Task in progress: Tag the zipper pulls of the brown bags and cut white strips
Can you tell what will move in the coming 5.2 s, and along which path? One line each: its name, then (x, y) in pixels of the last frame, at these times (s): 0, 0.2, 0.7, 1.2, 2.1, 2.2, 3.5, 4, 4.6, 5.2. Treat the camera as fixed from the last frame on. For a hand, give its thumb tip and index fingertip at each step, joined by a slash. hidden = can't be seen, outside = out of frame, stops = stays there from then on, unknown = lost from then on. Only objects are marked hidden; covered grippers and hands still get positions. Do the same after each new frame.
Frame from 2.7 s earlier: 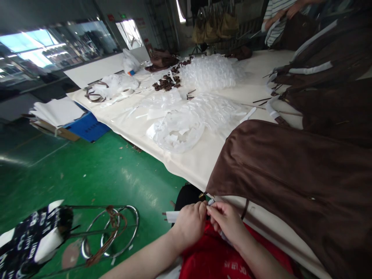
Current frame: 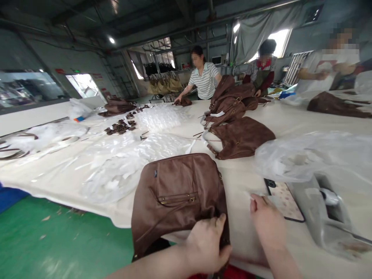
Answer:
long white protective strip: hidden hidden hidden hidden hidden hidden hidden (213, 216) (112, 275) (142, 276)
left hand: (231, 250)/(226, 216) (233, 260)/(232, 229) (202, 211)/(204, 194) (199, 210)/(203, 195) (198, 210)/(203, 195) (198, 210)/(204, 196) (197, 212)/(203, 197) (186, 219)/(202, 215) (141, 221)/(140, 228) (167, 244)/(164, 250)
right hand: (254, 201)/(252, 197) (261, 207)/(258, 200) (298, 172)/(297, 165) (296, 166)/(297, 169) (293, 180)/(295, 183) (309, 172)/(306, 168) (296, 171)/(296, 174) (235, 238)/(232, 248) (170, 237)/(172, 225) (172, 218)/(175, 221)

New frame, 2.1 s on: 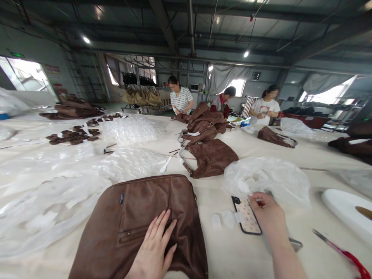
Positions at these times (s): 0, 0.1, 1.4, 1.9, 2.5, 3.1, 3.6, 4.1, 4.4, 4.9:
long white protective strip: hidden hidden hidden (187, 244) outside outside outside outside outside outside
left hand: (170, 241)/(177, 221) (170, 241)/(177, 222) (168, 244)/(176, 224) (157, 255)/(175, 246) (89, 273)/outside outside outside outside outside outside
right hand: (252, 198)/(254, 200) (261, 190)/(259, 187) (253, 189)/(254, 191) (209, 266)/outside outside/(136, 269) (138, 258)/(140, 261) (143, 274)/(142, 276) (148, 255)/(150, 257) (148, 256)/(151, 258) (153, 256)/(157, 256)

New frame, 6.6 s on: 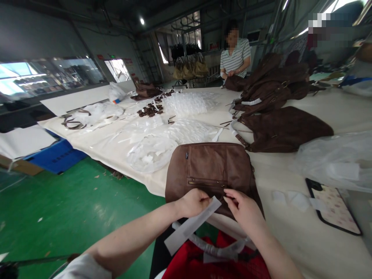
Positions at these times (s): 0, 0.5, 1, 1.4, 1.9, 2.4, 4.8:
long white protective strip: (192, 225) (203, 214) (205, 213) (208, 210) (210, 205) (202, 210) hidden
left hand: (212, 201)/(204, 210) (217, 191)/(215, 202) (223, 191)/(221, 200) (221, 190)/(225, 197) (221, 187)/(221, 196) (220, 189)/(219, 195) unknown
right hand: (228, 197)/(224, 192) (234, 195)/(230, 190) (227, 196)/(224, 203) (225, 195)/(223, 201) (224, 191)/(223, 199) (222, 190)/(223, 198) outside

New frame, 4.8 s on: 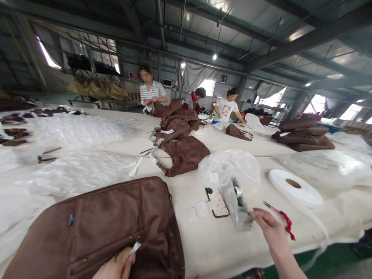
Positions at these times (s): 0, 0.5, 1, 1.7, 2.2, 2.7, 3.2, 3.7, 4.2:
long white protective strip: hidden (134, 247) outside outside outside outside outside outside outside
right hand: (254, 214)/(253, 215) (254, 227)/(252, 232) (240, 233)/(242, 235) (132, 257)/(139, 267) (134, 266)/(135, 273) (130, 269)/(136, 278) (143, 244)/outside (136, 271)/outside (129, 272)/outside

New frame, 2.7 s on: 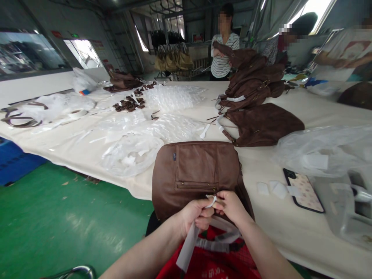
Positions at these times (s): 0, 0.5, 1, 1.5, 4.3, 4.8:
long white protective strip: (193, 235) (180, 220) (201, 208) (189, 234) hidden hidden
left hand: (215, 202)/(220, 210) (203, 208)/(207, 194) (206, 203)/(208, 203) (210, 209)/(209, 210) unknown
right hand: (209, 199)/(212, 206) (221, 189)/(216, 209) (214, 202)/(214, 210) (212, 201)/(214, 211) (275, 127)/(270, 132) unknown

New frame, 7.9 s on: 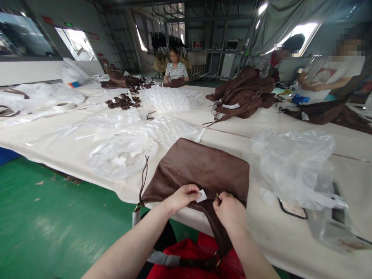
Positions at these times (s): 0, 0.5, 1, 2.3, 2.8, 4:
small white zipper tag: (201, 196) (206, 204) (208, 203) (209, 200) (211, 197) (212, 201)
left hand: (204, 196)/(200, 196) (209, 203)/(205, 205) (207, 202)/(209, 204) (213, 199)/(211, 201) (210, 201)/(214, 200) (206, 214)/(212, 202)
right hand: (219, 199)/(221, 202) (224, 203)/(224, 208) (217, 203)/(216, 207) (216, 203)/(213, 207) (215, 196)/(213, 203) (214, 199)/(212, 212)

